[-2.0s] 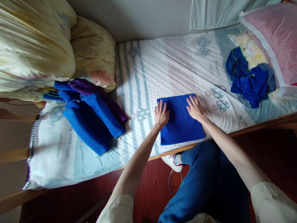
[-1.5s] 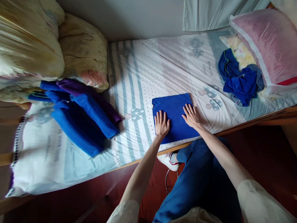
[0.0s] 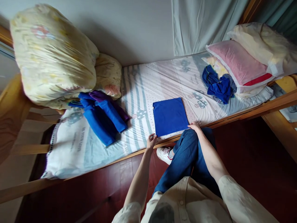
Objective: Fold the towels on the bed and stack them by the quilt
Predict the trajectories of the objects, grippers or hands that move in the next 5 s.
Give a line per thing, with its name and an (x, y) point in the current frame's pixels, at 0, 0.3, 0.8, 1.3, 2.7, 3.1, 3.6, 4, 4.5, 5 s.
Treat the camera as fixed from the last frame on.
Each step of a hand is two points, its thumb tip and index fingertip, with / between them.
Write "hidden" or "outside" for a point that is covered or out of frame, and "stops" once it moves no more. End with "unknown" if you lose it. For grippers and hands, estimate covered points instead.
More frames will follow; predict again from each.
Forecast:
right hand: (188, 126)/(189, 127) (189, 125)/(186, 125) (187, 126)/(185, 124) (186, 122)/(185, 122) (187, 124)/(188, 126) (188, 124)/(189, 126) (187, 124)/(189, 126) (188, 123)/(188, 125) (188, 123)/(188, 123) (185, 124)/(183, 123)

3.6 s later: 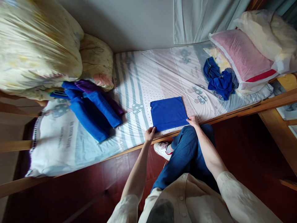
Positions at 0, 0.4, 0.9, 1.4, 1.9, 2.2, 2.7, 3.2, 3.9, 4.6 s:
left hand: (155, 126)/(155, 130) (153, 126)/(154, 130) (153, 127)/(152, 127) (158, 132)/(159, 127) (155, 132)/(159, 125) (154, 131)/(159, 125) (154, 125)/(154, 122) (153, 126)/(153, 126) (154, 128)/(153, 129) (154, 128)/(153, 129)
right hand: (187, 119)/(188, 122) (187, 119)/(187, 121) (187, 119)/(187, 119) (184, 120)/(182, 118) (186, 124)/(183, 119) (187, 122)/(182, 119) (185, 118)/(183, 115) (186, 118)/(185, 117) stops

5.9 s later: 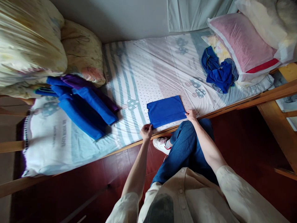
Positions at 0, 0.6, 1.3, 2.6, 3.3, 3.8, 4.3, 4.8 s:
right hand: (185, 114)/(184, 113) (186, 115)/(182, 113) (182, 120)/(181, 112) (184, 112)/(181, 110) stops

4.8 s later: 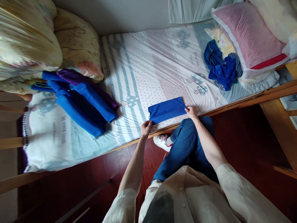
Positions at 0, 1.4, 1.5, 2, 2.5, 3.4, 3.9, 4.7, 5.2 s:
left hand: (151, 120)/(151, 122) (156, 124)/(153, 116) stops

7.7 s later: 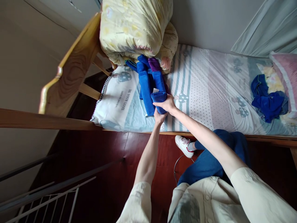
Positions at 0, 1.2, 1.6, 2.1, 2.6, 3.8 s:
left hand: (167, 111)/(161, 105) (167, 110)/(154, 102) (173, 118)/(171, 107) (189, 128)/(189, 119) (208, 139)/(208, 139) (206, 128)/(206, 127)
right hand: (152, 102)/(157, 99) (154, 102)/(161, 89) (185, 116)/(189, 105) (224, 134)/(221, 130) (239, 146)/(237, 142) (267, 113)/(270, 111)

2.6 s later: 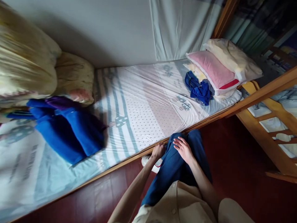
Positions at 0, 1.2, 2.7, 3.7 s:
blue towel: (201, 92) (201, 92) (196, 150) (206, 168)
left hand: (164, 146)/(166, 145) (162, 135)/(161, 134) (196, 180)/(200, 170) (181, 181)/(191, 176)
right hand: (179, 141)/(178, 138) (199, 99)/(201, 96) (209, 193)/(210, 188) (261, 183)/(255, 178)

